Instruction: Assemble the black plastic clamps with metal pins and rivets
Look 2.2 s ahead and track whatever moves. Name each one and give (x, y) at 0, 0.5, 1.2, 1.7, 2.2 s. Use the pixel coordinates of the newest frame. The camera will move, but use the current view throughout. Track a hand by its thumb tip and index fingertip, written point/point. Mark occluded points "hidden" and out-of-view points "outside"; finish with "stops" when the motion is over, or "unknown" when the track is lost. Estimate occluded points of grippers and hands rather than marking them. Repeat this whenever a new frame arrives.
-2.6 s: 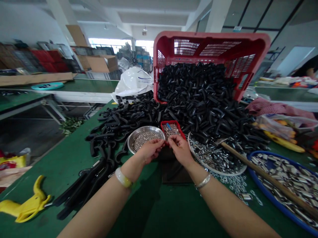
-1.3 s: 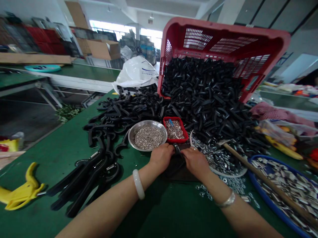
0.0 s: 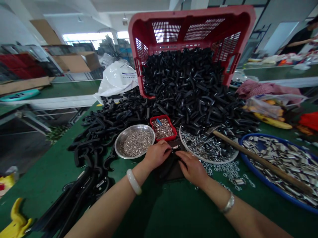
wooden-handled hammer: (253, 157) (253, 157) (242, 148) (226, 156) (221, 149)
left hand: (170, 150)/(170, 149) (170, 150)/(170, 149) (170, 156)/(173, 150) (172, 168)/(174, 152) (171, 168)/(174, 152)
right hand: (181, 161)/(174, 154) (182, 162)/(175, 154) (250, 158)/(244, 150) (237, 174)/(230, 161) (239, 175)/(229, 154)

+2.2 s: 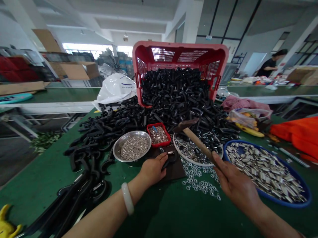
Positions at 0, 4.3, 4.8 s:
wooden-handled hammer: (205, 149) (226, 168) (226, 168)
black plastic clamp assembly: (169, 160) hidden (66, 190)
right hand: (219, 171)/(211, 154) (249, 232)/(232, 219) (268, 172)/(261, 167)

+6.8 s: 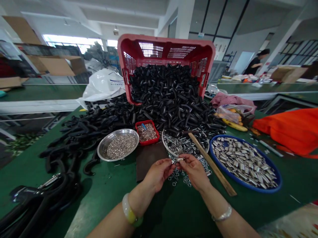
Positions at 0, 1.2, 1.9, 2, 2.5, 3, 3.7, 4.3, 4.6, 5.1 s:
curved black plastic handle: hidden hidden (170, 158) (170, 161) (159, 162) (156, 162) (155, 160) (160, 162) (158, 162) (154, 159)
shiny metal sleeve: (180, 159) (185, 150) (187, 144) (180, 145) (173, 140) (162, 143) (151, 146) (162, 149) (158, 147) (157, 146)
left hand: (172, 161)/(171, 160) (169, 128)/(166, 124) (167, 158)/(173, 154) (172, 157)/(175, 158) (160, 148)/(165, 152) (158, 145)/(162, 154) (154, 146)/(158, 151) (158, 146)/(163, 154) (159, 145)/(161, 150) (156, 143)/(158, 148)
right hand: (181, 160)/(180, 157) (184, 152)/(185, 141) (184, 146)/(185, 137) (179, 147)/(179, 138) (172, 143)/(168, 134) (164, 145)/(157, 139) (190, 139)/(187, 142) (163, 150)/(160, 147) (166, 147)/(165, 146) (200, 133)/(198, 129)

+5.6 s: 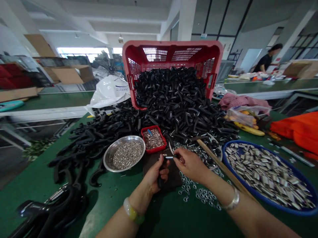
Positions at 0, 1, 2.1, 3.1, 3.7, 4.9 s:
wooden-handled hammer: (222, 167) (222, 167) (222, 167) (222, 167) (218, 164) (208, 171)
curved black plastic handle: (161, 173) (159, 163) (158, 165) (162, 167) (156, 164) (159, 167)
shiny metal sleeve: (163, 156) (155, 150) (154, 154) hidden (171, 162) (171, 162)
left hand: (163, 155)/(166, 161) (161, 158)/(163, 159) (161, 152)/(160, 159) (167, 177)/(162, 164) (157, 146)/(155, 143) (165, 156)/(164, 156)
right hand: (176, 160)/(173, 158) (168, 159)/(166, 165) (164, 158)/(167, 159) (169, 163)/(166, 159) (215, 163)/(217, 161) (206, 178)/(205, 165)

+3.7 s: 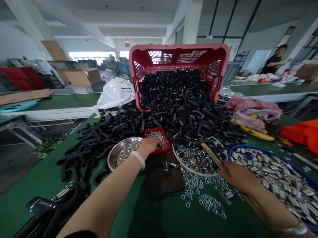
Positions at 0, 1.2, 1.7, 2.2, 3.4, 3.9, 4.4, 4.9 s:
wooden-handled hammer: (223, 169) (212, 176) (196, 173) hidden (235, 162) stops
curved black plastic handle: (159, 166) (162, 170) (161, 168) (161, 166) (165, 171) (166, 174) (171, 171) (170, 173)
hooked black plastic clamp jaw: (101, 175) (101, 175) (101, 175) (101, 175) (104, 165) (94, 158) (116, 162) (130, 154)
shiny metal sleeve: (173, 165) (173, 165) (173, 165) (173, 165) (176, 157) (174, 157) (178, 158) (179, 157)
left hand: (159, 148)/(158, 145) (168, 159)/(167, 159) (168, 178)/(163, 161) (170, 177)/(161, 161) (98, 190)/(103, 179) (95, 155)/(97, 153) (112, 162)/(113, 155) (128, 157)/(131, 151)
right hand: (220, 167)/(221, 166) (210, 184)/(209, 170) (202, 183)/(191, 166) unknown

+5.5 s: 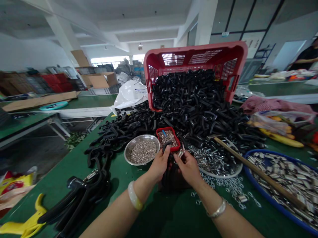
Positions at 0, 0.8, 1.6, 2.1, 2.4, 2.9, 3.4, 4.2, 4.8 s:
curved black plastic handle: (175, 167) (177, 161) (177, 158) (178, 167) (176, 169) (174, 169) stops
hooked black plastic clamp jaw: (166, 151) (175, 150) (176, 151) (176, 157) (176, 158) (171, 160) stops
shiny metal sleeve: (181, 153) (182, 151) (181, 156) (181, 158) (180, 160) stops
left hand: (170, 146)/(173, 152) (173, 145)/(178, 153) (186, 160)/(176, 149) (184, 180)/(175, 148) (185, 184)/(176, 151) (175, 151)/(172, 143) (171, 145)/(170, 145) (168, 155)/(167, 155) (171, 159)/(172, 157)
right hand: (176, 155)/(175, 152) (177, 154)/(176, 153) (177, 149)/(176, 153) (178, 140)/(178, 143) (171, 141)/(172, 141) (172, 140)/(172, 141) (184, 148)/(185, 151) (185, 156)/(186, 158) (189, 163)/(183, 156)

